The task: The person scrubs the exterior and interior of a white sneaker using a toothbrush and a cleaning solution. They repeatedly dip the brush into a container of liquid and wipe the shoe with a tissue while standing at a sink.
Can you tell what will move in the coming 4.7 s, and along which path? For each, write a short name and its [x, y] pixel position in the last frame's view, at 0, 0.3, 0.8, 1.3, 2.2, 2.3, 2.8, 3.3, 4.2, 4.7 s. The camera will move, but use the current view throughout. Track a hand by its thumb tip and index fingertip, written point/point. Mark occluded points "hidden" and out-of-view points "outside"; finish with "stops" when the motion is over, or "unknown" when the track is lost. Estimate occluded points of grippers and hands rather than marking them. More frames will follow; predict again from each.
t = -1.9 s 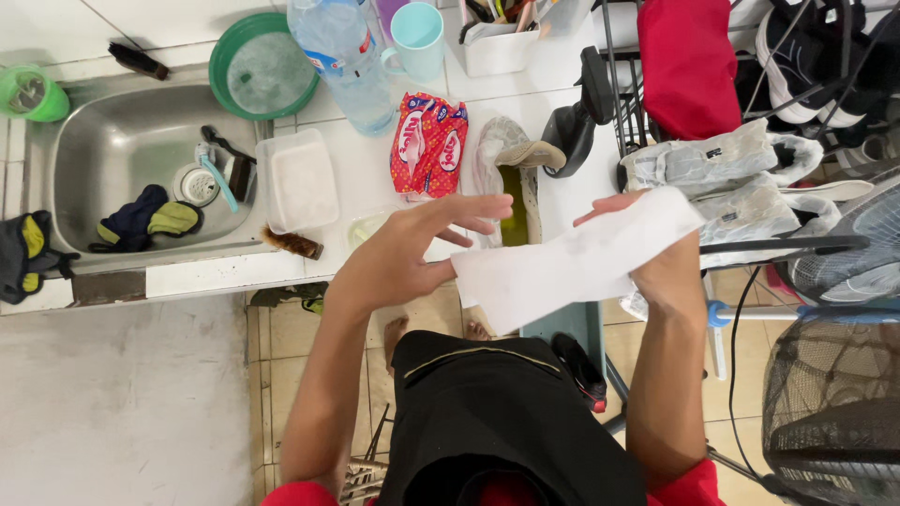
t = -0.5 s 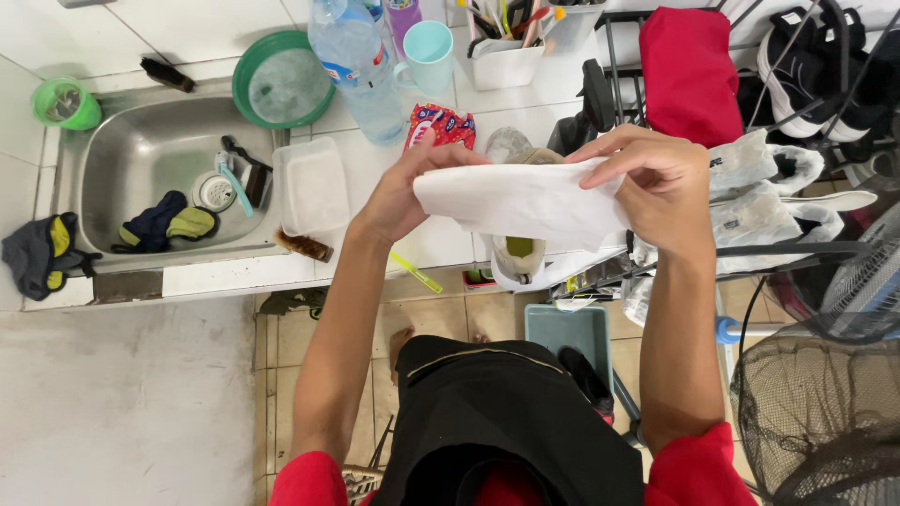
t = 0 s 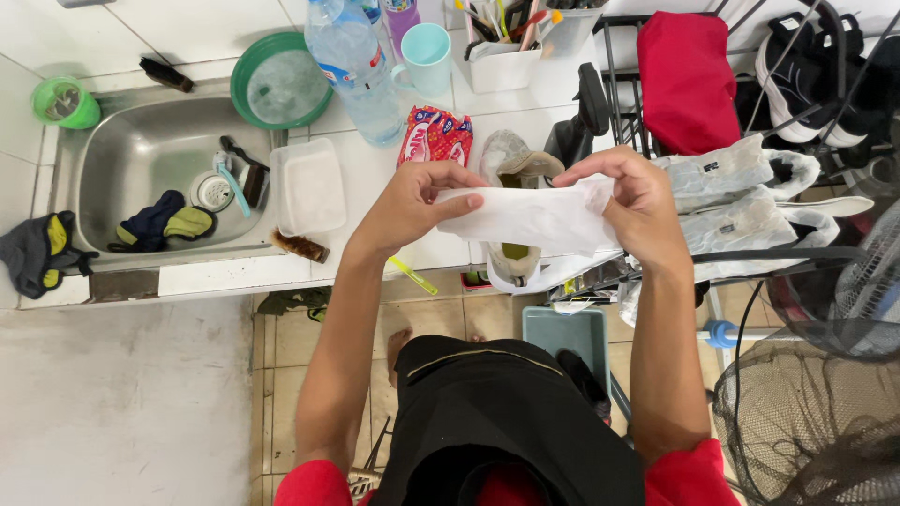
white tissue sheet: [526, 216] [516, 226] [509, 232] [523, 263] [507, 319] [513, 330] [524, 308] [524, 286] [516, 285] [520, 295]
left hand: [482, 209]/[484, 194] [483, 225]/[479, 207] [488, 252]/[480, 221] [482, 252]/[482, 238] [483, 331]/[482, 306] [484, 334]/[482, 307] [482, 309]/[480, 298] [487, 284]/[484, 277] [481, 276]/[485, 269] [477, 298]/[484, 277]
right hand: [584, 196]/[577, 179] [600, 209]/[576, 194] [545, 230]/[550, 232] [554, 260]/[550, 234] [549, 335]/[547, 323] [553, 338]/[551, 329] [554, 321]/[561, 292] [554, 290]/[558, 283] [553, 277]/[548, 275] [558, 298]/[557, 280]

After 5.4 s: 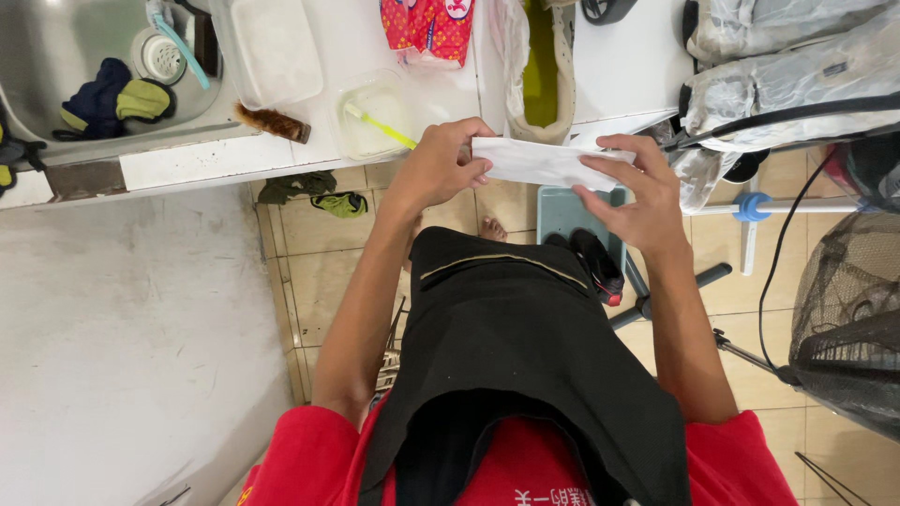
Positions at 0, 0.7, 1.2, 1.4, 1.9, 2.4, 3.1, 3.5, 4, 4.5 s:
white tissue sheet: [547, 163] [543, 151] [548, 153] [546, 152] [548, 147] [547, 141] [539, 137] [539, 136] [538, 128] [552, 116]
left hand: [486, 172]/[495, 154] [501, 151]/[503, 139] [501, 165]/[504, 151] [498, 161]/[501, 147] [506, 136]/[510, 123] [516, 115]/[506, 92] [538, 123]/[533, 137] [540, 138]/[533, 130] [543, 150]/[539, 134] [543, 136]/[543, 128]
right hand: [582, 183]/[584, 171] [582, 149]/[588, 147] [591, 156]/[601, 168] [589, 157]/[593, 167] [588, 132]/[593, 140] [580, 124]/[584, 127] [559, 120]/[543, 117] [547, 121]/[543, 128] [545, 128]/[549, 124] [583, 117]/[585, 108]

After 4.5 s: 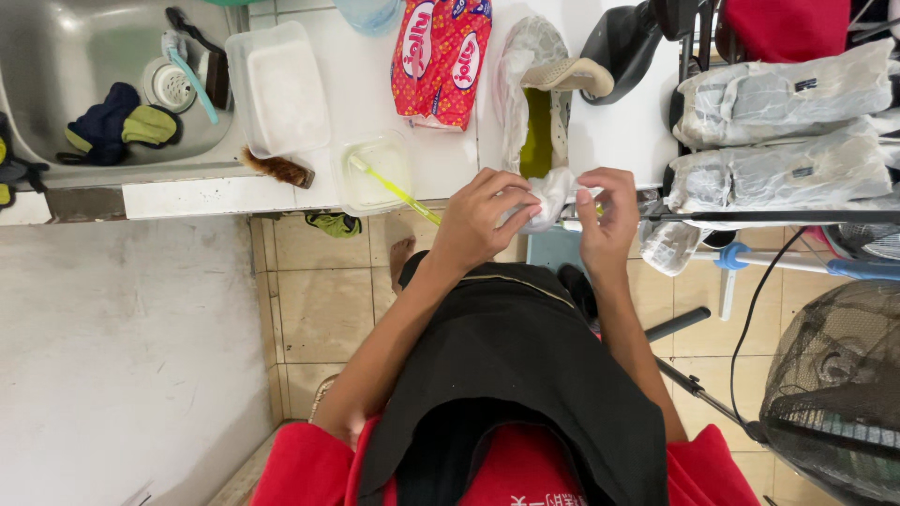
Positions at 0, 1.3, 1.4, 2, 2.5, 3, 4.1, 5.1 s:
white tissue sheet: [547, 197] [520, 282] [472, 268] [292, 212] [312, 182] [296, 155] [236, 169] [260, 191]
beige and white sneaker: [537, 115] [473, 172] [424, 171] [282, 147] [292, 121] [277, 113] [260, 149] [282, 162]
yellow-green toothbrush: [395, 190] [395, 190] [393, 190] [376, 194] [349, 200] [306, 209] [405, 207] [343, 210]
left hand: [538, 216]/[538, 208] [375, 202]/[460, 155] [317, 201]/[379, 154] [61, 200]/[176, 133] [130, 185]/[210, 115] [118, 176]/[193, 109] [22, 185]/[155, 133] [113, 204]/[196, 137]
right hand: [576, 199]/[578, 190] [577, 248]/[509, 230] [523, 236]/[479, 213] [426, 204]/[424, 190] [391, 203]/[414, 196] [340, 217]/[359, 209] [416, 211]/[424, 209] [372, 204]/[393, 195]

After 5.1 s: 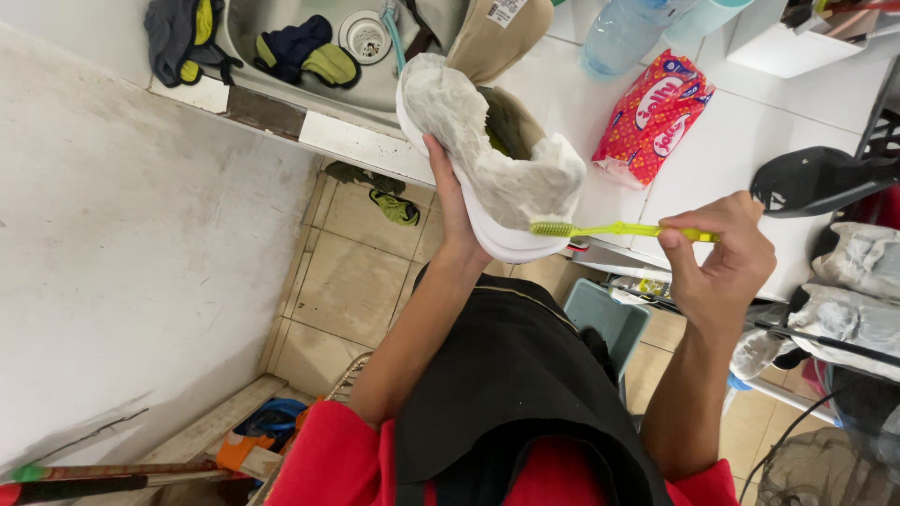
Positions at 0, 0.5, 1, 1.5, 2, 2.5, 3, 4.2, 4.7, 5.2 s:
white tissue sheet: [540, 183] [499, 181] [492, 229] [491, 243] [479, 244] [476, 255] [478, 250] [497, 287] [495, 292] [465, 275]
beige and white sneaker: [488, 152] [482, 149] [494, 167] [497, 172] [494, 173] [494, 179] [498, 174] [494, 177] [485, 183] [473, 179]
yellow-green toothbrush: [619, 229] [588, 229] [608, 248] [603, 274] [674, 215] [618, 232] [601, 254] [605, 228] [613, 276] [564, 257]
left hand: [428, 146]/[491, 113] [458, 147]/[460, 116] [515, 194]/[562, 191] [526, 206]/[559, 201] [523, 202]/[556, 199] [492, 214]/[556, 226] [441, 168]/[551, 169] [449, 161]/[533, 164] [438, 166]/[512, 160] [437, 189]/[507, 178]
right hand: [682, 240]/[680, 235] [607, 234]/[617, 241] [660, 243]/[644, 238] [642, 253]/[634, 246] [694, 235]/[683, 241] [646, 254]/[649, 261] [622, 264]/[609, 269] [627, 248]/[635, 256] [659, 297]/[659, 301] [578, 280]/[558, 295]

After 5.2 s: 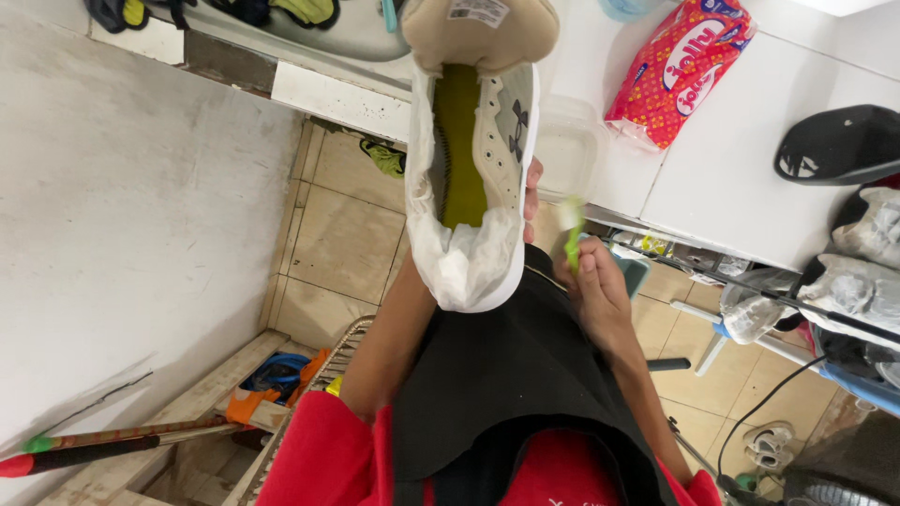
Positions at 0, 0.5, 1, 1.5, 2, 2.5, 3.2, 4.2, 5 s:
white tissue sheet: [461, 261] [485, 265] [509, 274] [517, 281] [534, 285] [513, 280] [458, 253] [505, 237] [534, 264]
beige and white sneaker: [470, 152] [466, 139] [476, 151] [485, 158] [510, 161] [475, 153] [449, 137] [455, 125] [445, 151]
yellow-green toothbrush: [572, 242] [584, 190] [613, 279] [610, 278] [573, 282] [678, 276] [571, 250] [584, 195] [593, 315]
left hand: [428, 164]/[509, 149] [416, 123]/[482, 97] [423, 133]/[483, 136] [438, 148]/[502, 141] [470, 165]/[503, 140] [424, 160]/[484, 146] [412, 159]/[503, 165] [395, 104]/[449, 86] [409, 205]/[433, 149]
right hand: [585, 262]/[563, 276] [615, 214]/[621, 222] [672, 300]/[677, 307] [654, 294]/[675, 304] [602, 305]/[657, 340] [713, 279]/[721, 292] [617, 267]/[612, 276] [605, 219]/[614, 223] [659, 354]/[653, 365]

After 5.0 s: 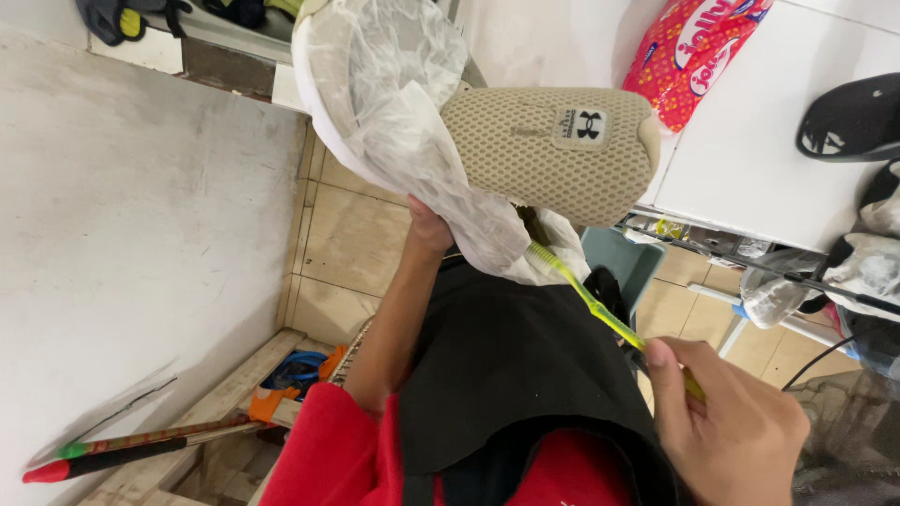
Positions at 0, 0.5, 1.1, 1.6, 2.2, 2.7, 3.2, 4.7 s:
white tissue sheet: [540, 259] [559, 223] hidden hidden [512, 288] [534, 270] [465, 268] [468, 241]
beige and white sneaker: [443, 148] [430, 127] [443, 192] [466, 209] [443, 193] [454, 170] [456, 155] [476, 139]
yellow-green toothbrush: [602, 312] [595, 289] [655, 321] [638, 314] [620, 307] [618, 275] [611, 228] [577, 250]
left hand: [409, 206]/[432, 147] [404, 195]/[439, 147] [463, 193]/[461, 201] [440, 183]/[434, 195] [437, 176]/[458, 157] [423, 226]/[435, 161] [431, 164]/[511, 166] [481, 146]/[555, 136]
right hand: [671, 351]/[666, 362] [642, 342]/[643, 330] [675, 334]/[672, 328] [655, 311]/[696, 357] [651, 317]/[671, 345] [668, 307]/[682, 307] [655, 252]/[622, 269] [614, 258]/[588, 280]

